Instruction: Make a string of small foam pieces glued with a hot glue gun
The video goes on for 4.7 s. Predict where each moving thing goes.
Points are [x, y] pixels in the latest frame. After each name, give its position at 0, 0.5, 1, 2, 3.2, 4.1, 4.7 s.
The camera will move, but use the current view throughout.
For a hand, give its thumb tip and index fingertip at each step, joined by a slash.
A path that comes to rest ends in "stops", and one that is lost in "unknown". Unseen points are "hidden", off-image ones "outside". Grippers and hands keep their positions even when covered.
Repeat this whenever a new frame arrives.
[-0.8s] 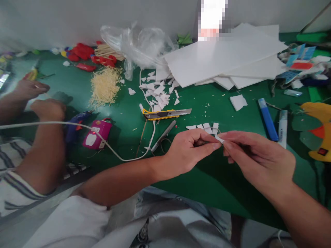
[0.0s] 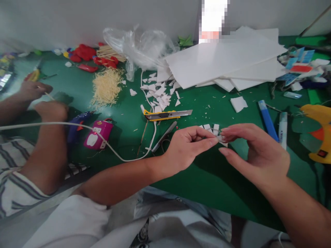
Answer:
left hand: [224, 140]/[214, 142] [227, 134]/[217, 142] [225, 141]/[219, 146] [228, 144]/[214, 146] [235, 146]/[215, 148] [231, 143]/[213, 146] [233, 153]/[221, 148]
right hand: [221, 145]/[223, 135] [224, 142]/[221, 146] [220, 151]/[213, 156] [223, 144]/[216, 143] [226, 144]/[219, 144] [222, 144]/[220, 138] [228, 146]/[217, 145]

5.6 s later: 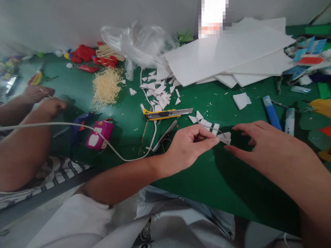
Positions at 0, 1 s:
right hand: [222, 141]/[232, 130] [227, 140]/[217, 130]

